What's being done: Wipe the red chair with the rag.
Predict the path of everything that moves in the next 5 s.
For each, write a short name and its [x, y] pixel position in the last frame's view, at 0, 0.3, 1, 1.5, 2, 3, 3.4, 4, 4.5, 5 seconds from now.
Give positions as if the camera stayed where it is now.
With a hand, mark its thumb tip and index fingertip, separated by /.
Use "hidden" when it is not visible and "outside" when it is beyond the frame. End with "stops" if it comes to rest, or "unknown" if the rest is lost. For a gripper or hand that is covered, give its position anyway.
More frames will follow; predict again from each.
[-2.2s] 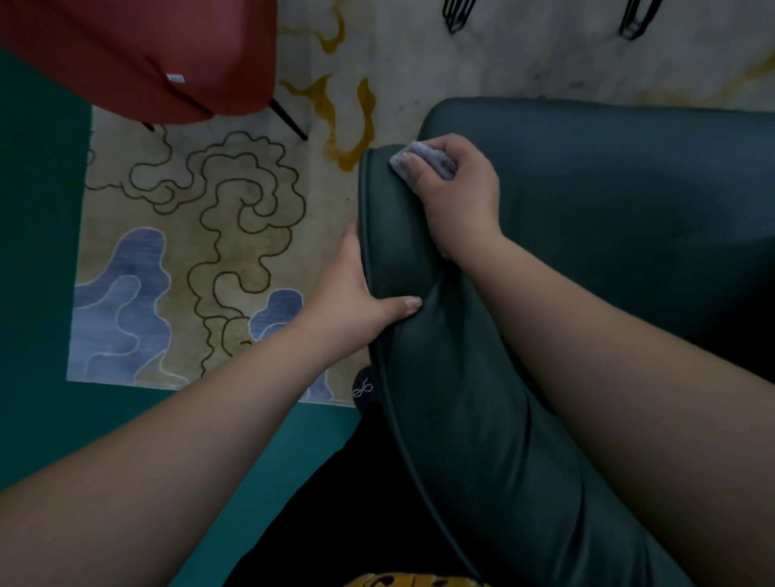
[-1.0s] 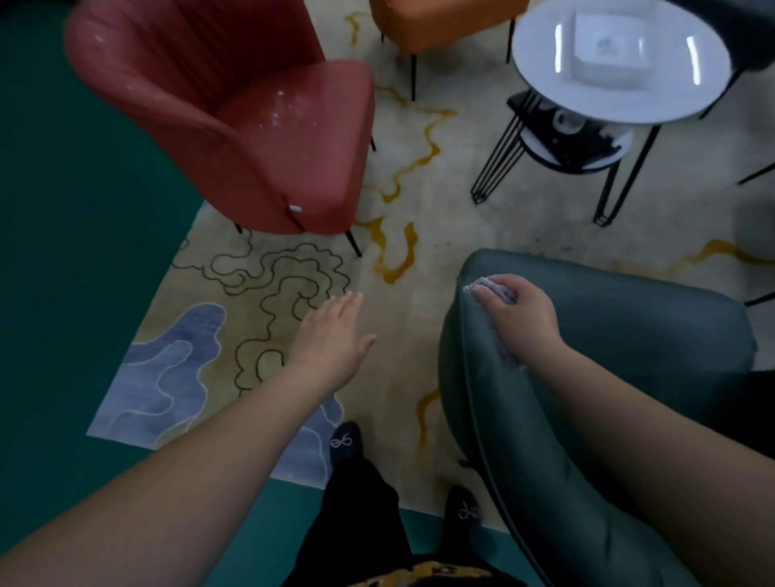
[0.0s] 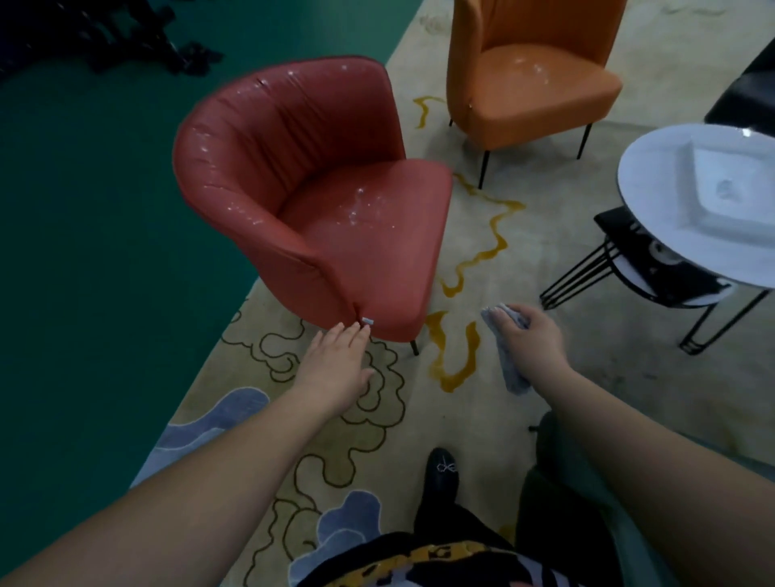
grey rag: [509, 339] [512, 271] [485, 141] [417, 111] [384, 155] [355, 178] [345, 187] [335, 211] [329, 211] [326, 223]
left hand: [375, 359]/[366, 315] [391, 297]/[380, 262] [389, 190]/[372, 173] [360, 176]/[336, 169] [361, 195]/[337, 193] [344, 233]/[322, 232] stops
right hand: [493, 301]/[498, 301] [498, 237]/[497, 239] [472, 125]/[473, 122] [401, 108]/[402, 102] [376, 158]/[366, 152] [355, 180]/[350, 172] [347, 187]/[338, 182] [341, 208]/[327, 205] [334, 211]/[322, 209] [330, 222]/[316, 220]

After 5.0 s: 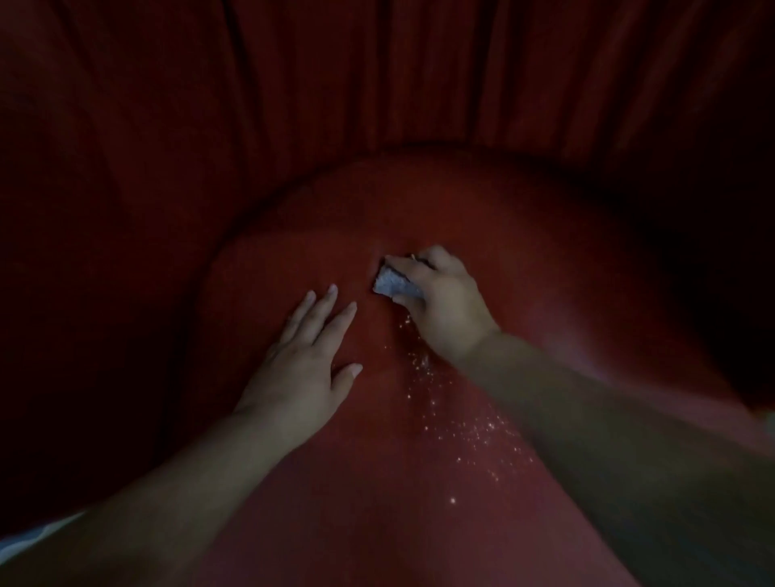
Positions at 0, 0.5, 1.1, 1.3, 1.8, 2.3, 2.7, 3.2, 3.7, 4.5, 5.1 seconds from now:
grey rag: [395, 283] [396, 274] [366, 322] [322, 351] [412, 372] [423, 450] [507, 421] [471, 434] [460, 428] [634, 283] [480, 318]
left hand: [362, 361]/[353, 295] [355, 368]/[330, 300] [338, 409]/[275, 326] [330, 423]/[266, 336] [387, 441]/[333, 344] [379, 456]/[337, 353] [373, 463]/[336, 356] [376, 464]/[337, 358] [379, 464]/[339, 357] [433, 418]/[401, 314] [430, 417]/[404, 313]
right hand: [404, 292]/[392, 251] [404, 282]/[394, 241] [367, 336]/[358, 287] [334, 357]/[303, 322] [427, 379]/[406, 342] [426, 464]/[423, 415] [518, 426]/[520, 401] [479, 443]/[471, 408] [467, 431]/[471, 395] [635, 292]/[656, 257] [490, 337]/[477, 293]

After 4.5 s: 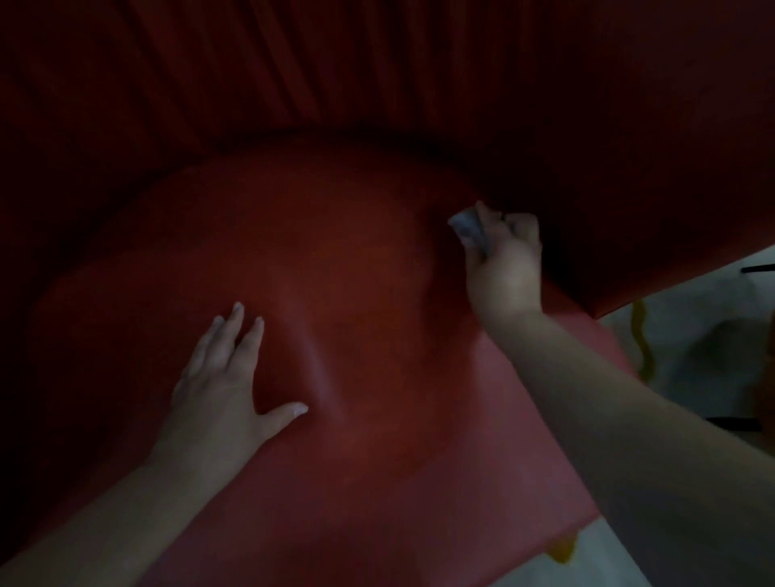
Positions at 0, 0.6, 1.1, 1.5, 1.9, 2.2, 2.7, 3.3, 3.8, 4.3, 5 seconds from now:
grey rag: [469, 229] [339, 296] [328, 415] [309, 487] [333, 316] [333, 213] [327, 168] [292, 133] [218, 139] [117, 199] [150, 217]
left hand: [309, 406]/[257, 312] [305, 406]/[257, 311] [278, 428]/[235, 345] [255, 422]/[233, 356] [243, 358]/[216, 298] [236, 269]/[206, 217] [244, 253]/[215, 200] [237, 255]/[207, 194] [207, 263]/[179, 205] [197, 280]/[174, 235] [155, 342]/[101, 288]
right hand: [470, 237]/[480, 201] [354, 312]/[329, 272] [338, 429]/[316, 389] [326, 489]/[295, 451] [330, 320]/[328, 276] [329, 195]/[332, 162] [322, 211]/[316, 144] [290, 153]/[285, 118] [220, 171]/[201, 141] [137, 224]/[107, 206] [182, 223]/[153, 200]

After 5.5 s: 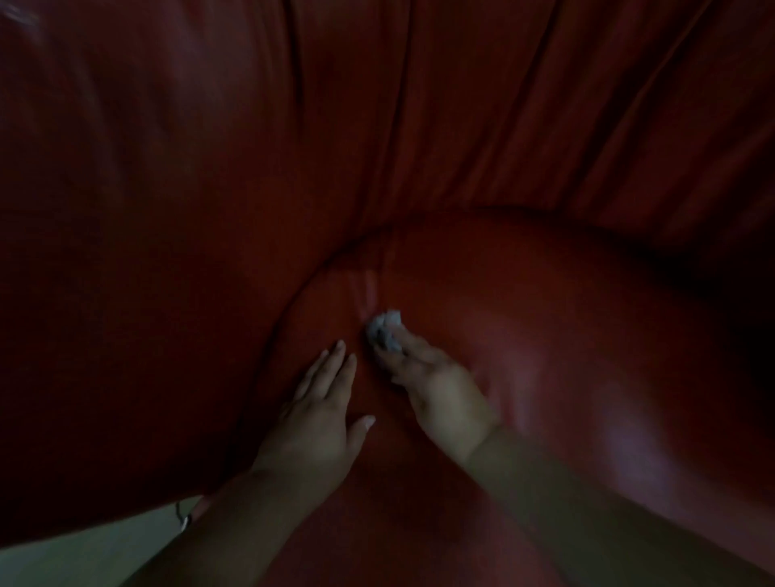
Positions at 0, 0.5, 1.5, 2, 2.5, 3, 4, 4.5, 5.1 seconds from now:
grey rag: [385, 332] [551, 354] hidden hidden outside outside [186, 34] outside outside
left hand: [373, 405]/[350, 339] [325, 394]/[354, 306] outside outside outside outside outside outside outside
right hand: [404, 373]/[376, 342] [535, 378]/[579, 290] unknown

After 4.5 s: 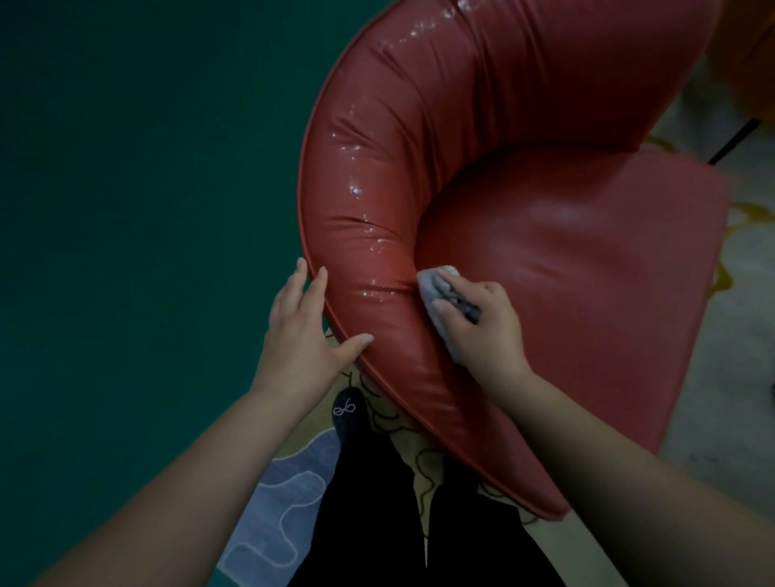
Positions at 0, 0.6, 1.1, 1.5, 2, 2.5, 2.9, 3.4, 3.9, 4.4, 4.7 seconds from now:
grey rag: [443, 303] [375, 263] [410, 256] [387, 229] [405, 235] [428, 246] [405, 267] [402, 273] [427, 273] [356, 196] [360, 192]
left hand: [370, 332]/[321, 261] [344, 278]/[309, 188] [338, 255]/[311, 162] [346, 253]/[313, 155] [348, 253]/[314, 152] [347, 254]/[315, 152] [346, 253]/[313, 152] [346, 253]/[314, 152] [345, 248]/[313, 153] [334, 219]/[318, 129] [331, 207]/[319, 115]
right hand: [431, 302]/[436, 269] [374, 287]/[378, 250] [409, 254]/[417, 233] [378, 228]/[391, 210] [392, 244]/[413, 229] [419, 241]/[429, 233] [402, 272]/[414, 254] [387, 294]/[405, 258] [407, 277]/[426, 256] [349, 202]/[359, 161] [367, 173]/[364, 160]

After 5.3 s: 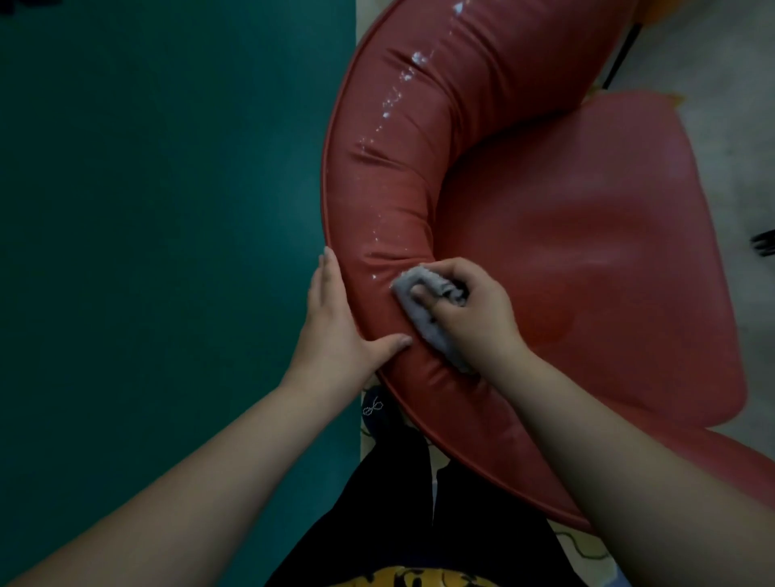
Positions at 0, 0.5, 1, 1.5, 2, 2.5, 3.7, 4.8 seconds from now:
grey rag: [426, 303] [440, 276] [424, 260] [375, 242] [383, 233] [392, 207] [387, 132] [411, 115]
left hand: [407, 339]/[324, 243] [392, 326]/[320, 224] [390, 316]/[320, 215] [391, 303]/[317, 205] [389, 287]/[317, 191] [368, 260]/[320, 157] [359, 206]/[329, 113] [366, 154]/[347, 65]
right hand: [421, 286]/[428, 278] [429, 262]/[438, 254] [411, 252]/[416, 212] [381, 241]/[370, 196] [378, 226]/[377, 191] [392, 194]/[399, 165] [378, 122]/[395, 97] [400, 99]/[419, 75]

